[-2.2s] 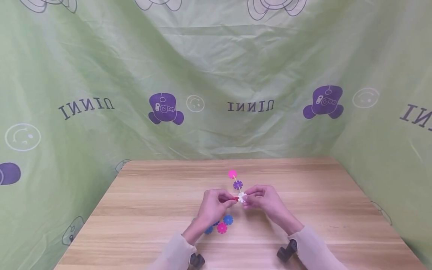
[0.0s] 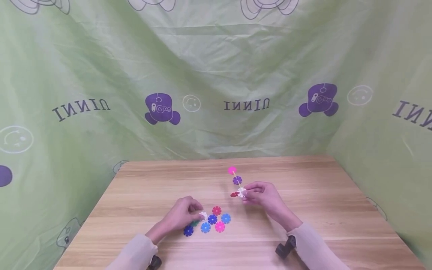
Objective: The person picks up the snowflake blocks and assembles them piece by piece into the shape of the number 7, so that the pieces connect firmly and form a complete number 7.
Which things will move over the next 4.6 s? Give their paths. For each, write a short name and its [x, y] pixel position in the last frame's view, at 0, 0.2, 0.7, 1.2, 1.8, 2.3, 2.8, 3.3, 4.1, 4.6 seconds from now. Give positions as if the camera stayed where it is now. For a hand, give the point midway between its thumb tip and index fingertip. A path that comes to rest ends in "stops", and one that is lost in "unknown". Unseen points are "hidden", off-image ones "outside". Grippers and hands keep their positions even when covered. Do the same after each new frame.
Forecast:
multicolored snowflake block chain: [237, 181] [237, 181] [237, 181] [237, 181] [237, 181] [237, 181] [237, 181] [235, 179] [238, 176] [242, 170]
red snowflake block: [234, 195] [234, 195] [233, 195] [234, 195] [233, 195] [234, 195] [234, 196] [235, 194] [242, 190] [245, 184]
white snowflake block: [204, 216] [203, 216] [203, 215] [207, 210] [223, 201] [226, 199] [229, 200] [229, 197] [236, 194] [239, 187]
left hand: [203, 216] [204, 217] [203, 218] [205, 210] [221, 203] [224, 200] [227, 200] [227, 198] [229, 197] [203, 217]

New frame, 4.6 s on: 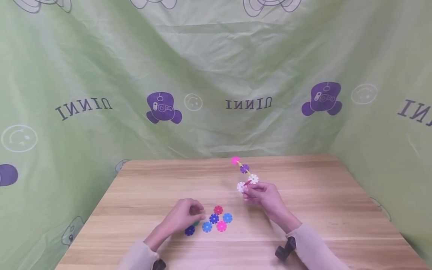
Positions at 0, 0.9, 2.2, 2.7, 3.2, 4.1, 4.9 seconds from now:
green snowflake block: [196, 223] [196, 217] [234, 197] [235, 197] [236, 198] [235, 196] [237, 194]
left hand: [205, 216] [197, 222] [234, 201] [235, 201] [236, 201] [220, 208] [191, 236]

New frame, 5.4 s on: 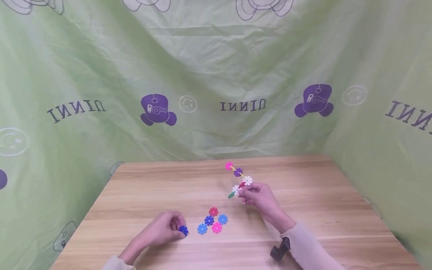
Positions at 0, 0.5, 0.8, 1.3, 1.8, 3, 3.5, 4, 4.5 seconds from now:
red snowflake block: [242, 185] [242, 185] [242, 185] [241, 186] [243, 184] [244, 181] [247, 179] stops
white snowflake block: [236, 190] [236, 190] [236, 190] [235, 190] [237, 189] [240, 187] [242, 185] stops
green snowflake block: [231, 195] [231, 195] [231, 195] [231, 195] [232, 194] [236, 192] [237, 190] stops
dark blue snowflake block: [184, 231] [204, 220] [220, 212] [225, 202] [225, 200] [230, 198] [232, 195] stops
left hand: [185, 236] [204, 223] [219, 214] [223, 203] [224, 201] [228, 197] [215, 209] [216, 214] [216, 216]
right hand: [241, 193] [240, 193] [241, 192] [240, 193] [241, 192] [234, 199] [236, 197] stops

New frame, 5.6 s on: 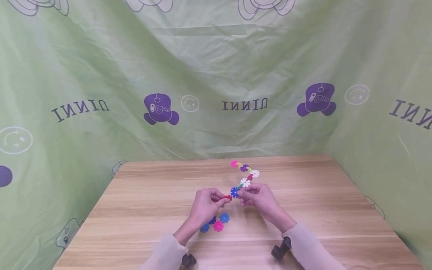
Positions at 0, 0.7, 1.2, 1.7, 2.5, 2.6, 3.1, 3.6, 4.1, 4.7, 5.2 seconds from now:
dark blue snowflake block: [213, 221] [213, 221] [213, 221] [213, 221] [212, 217] [212, 217] [220, 209] [222, 207] [221, 207] [226, 205] [226, 203]
left hand: [229, 202] [232, 202] [233, 199] [218, 205] [212, 222] [212, 222] [213, 221] [222, 208] [222, 210] [225, 207] [225, 205]

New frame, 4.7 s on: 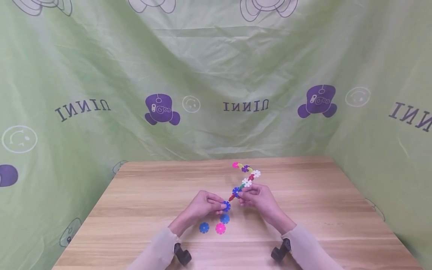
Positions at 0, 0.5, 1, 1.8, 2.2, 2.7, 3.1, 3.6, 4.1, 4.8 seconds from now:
dark blue snowflake block: [237, 192] [236, 192] [237, 192] [240, 187] [240, 186] stops
red snowflake block: [232, 198] [232, 198] [233, 197] [236, 193] stops
dark blue snowflake block: [227, 205] [226, 203] [229, 203] [232, 199] stops
light blue snowflake block: [204, 227] [204, 227] [204, 227] [204, 227] [204, 227] [205, 227] [204, 225] [211, 215] [225, 205] [230, 202]
left hand: [226, 208] [225, 205] [228, 203] [231, 199] [221, 205] [208, 230] [206, 230] [212, 218] [225, 209] [230, 206]
right hand: [241, 195] [241, 195] [241, 196] [235, 203] stops

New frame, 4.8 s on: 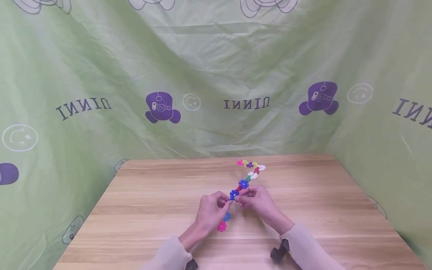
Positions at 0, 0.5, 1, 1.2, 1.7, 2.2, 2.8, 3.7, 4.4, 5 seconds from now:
multicolored snowflake block chain: [250, 165] [252, 164] [254, 163] [254, 162] [253, 163] [253, 163] [254, 162] [252, 159] [242, 156] [242, 159]
red snowflake block: [257, 171] [258, 170] [260, 169] [261, 168] [260, 169] [260, 168] [261, 168] [260, 165] [252, 160] [251, 162]
white snowflake block: [252, 175] [254, 174] [256, 173] [256, 172] [256, 172] [255, 172] [256, 171] [256, 170] [249, 165] [249, 166]
green snowflake block: [248, 179] [249, 178] [252, 176] [252, 176] [251, 176] [251, 176] [252, 175] [252, 175] [246, 169] [247, 169]
dark blue snowflake block: [244, 184] [244, 182] [246, 181] [246, 181] [246, 181] [246, 180] [247, 179] [248, 180] [243, 174] [244, 173]
red snowflake block: [239, 189] [240, 187] [241, 185] [241, 185] [241, 185] [241, 185] [242, 184] [243, 185] [240, 180] [242, 178]
dark blue snowflake block: [234, 194] [234, 192] [236, 190] [236, 191] [236, 190] [236, 190] [237, 189] [239, 190] [236, 186] [239, 184]
light blue snowflake block: [231, 200] [231, 198] [232, 197] [232, 197] [232, 197] [232, 197] [232, 196] [235, 198] [233, 194] [237, 191]
light blue snowflake block: [227, 217] [227, 217] [227, 217] [227, 216] [227, 216] [227, 212] [228, 204] [232, 206] [232, 200] [235, 198]
left hand: [231, 204] [232, 201] [228, 214] [228, 217] [228, 219] [225, 212] [227, 205] [232, 204] [231, 199] [226, 215]

